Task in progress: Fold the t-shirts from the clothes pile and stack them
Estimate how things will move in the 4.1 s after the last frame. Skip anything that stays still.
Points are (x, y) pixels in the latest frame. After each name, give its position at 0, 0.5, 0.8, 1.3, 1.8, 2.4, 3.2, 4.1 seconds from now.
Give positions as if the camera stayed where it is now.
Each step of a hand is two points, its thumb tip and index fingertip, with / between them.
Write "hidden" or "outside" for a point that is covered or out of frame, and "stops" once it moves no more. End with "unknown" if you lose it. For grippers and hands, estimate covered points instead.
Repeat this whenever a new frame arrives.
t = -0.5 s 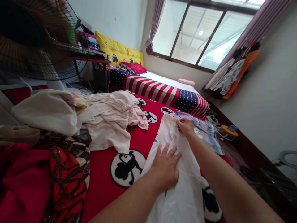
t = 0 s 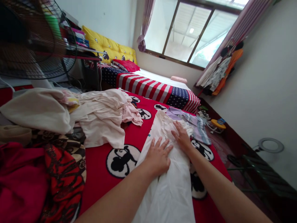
white t-shirt with blue lettering: (173, 167) (172, 166) (165, 178) (163, 188) (158, 199) (159, 197) outside (167, 159)
right hand: (173, 131)/(172, 123) (178, 128)/(182, 124) (176, 130)/(181, 124) (177, 156)/(181, 144) (176, 182)/(176, 161) outside outside (187, 149)/(190, 144)

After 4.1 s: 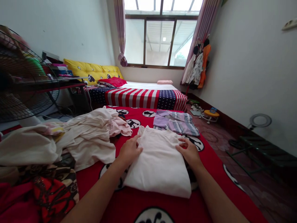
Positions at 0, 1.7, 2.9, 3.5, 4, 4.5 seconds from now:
white t-shirt with blue lettering: (159, 161) (154, 155) (169, 165) (165, 170) (168, 169) (176, 151)
left hand: (143, 148)/(142, 136) (142, 141)/(145, 136) (118, 131)/(125, 130) (165, 163)/(164, 148) (152, 150)/(152, 140) (141, 141)/(142, 135)
right hand: (176, 146)/(178, 140) (154, 184)/(150, 158) (193, 148)/(189, 154) (175, 156)/(175, 144) (193, 163)/(196, 158) (185, 121)/(186, 115)

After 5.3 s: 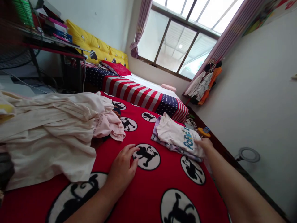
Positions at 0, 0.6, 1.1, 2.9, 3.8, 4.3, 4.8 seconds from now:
cream t-shirt with yellow lettering: (14, 121) (14, 121) (14, 121) (157, 189) (150, 190) (142, 187) (164, 169)
left hand: (136, 158)/(140, 150) (136, 159)/(141, 154) (136, 160)/(141, 157) outside unknown
right hand: (194, 133)/(196, 133) (169, 132)/(173, 130) (145, 196)/(149, 174) unknown

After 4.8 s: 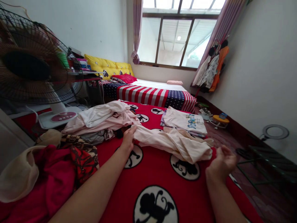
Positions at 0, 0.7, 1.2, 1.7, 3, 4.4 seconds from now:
cream t-shirt with yellow lettering: (173, 142) (172, 157) (171, 166) (168, 176) (161, 172) (173, 159)
left hand: (138, 126)/(138, 126) (143, 129)/(150, 135) (160, 161)/(159, 161) (157, 147)/(160, 147) (162, 168)/(169, 156) (146, 122)/(144, 124)
right hand: (218, 148)/(220, 148) (227, 147)/(218, 157) (203, 149)/(202, 161) (179, 146)/(180, 145) (167, 158)/(166, 158) (201, 145)/(199, 136)

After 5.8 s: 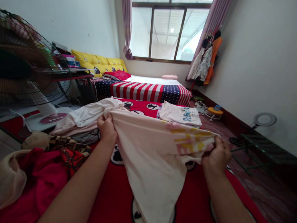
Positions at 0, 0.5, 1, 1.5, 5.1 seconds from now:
cream t-shirt with yellow lettering: (157, 152) (151, 155) (152, 160) (159, 151) (164, 158)
left hand: (111, 112)/(109, 113) (149, 127)/(150, 123) (143, 121)/(142, 116) (123, 116)/(118, 109) unknown
right hand: (217, 134)/(215, 138) (147, 173)/(143, 174) (165, 149)/(167, 146) unknown

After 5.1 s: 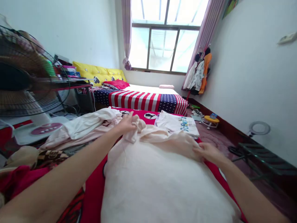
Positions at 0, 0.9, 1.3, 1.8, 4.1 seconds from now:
cream t-shirt with yellow lettering: (162, 173) (160, 190) (154, 190) (157, 179) (153, 188)
right hand: (196, 144)/(198, 147) (208, 192)/(203, 174) (215, 213)/(210, 210) (184, 141)/(184, 136) outside

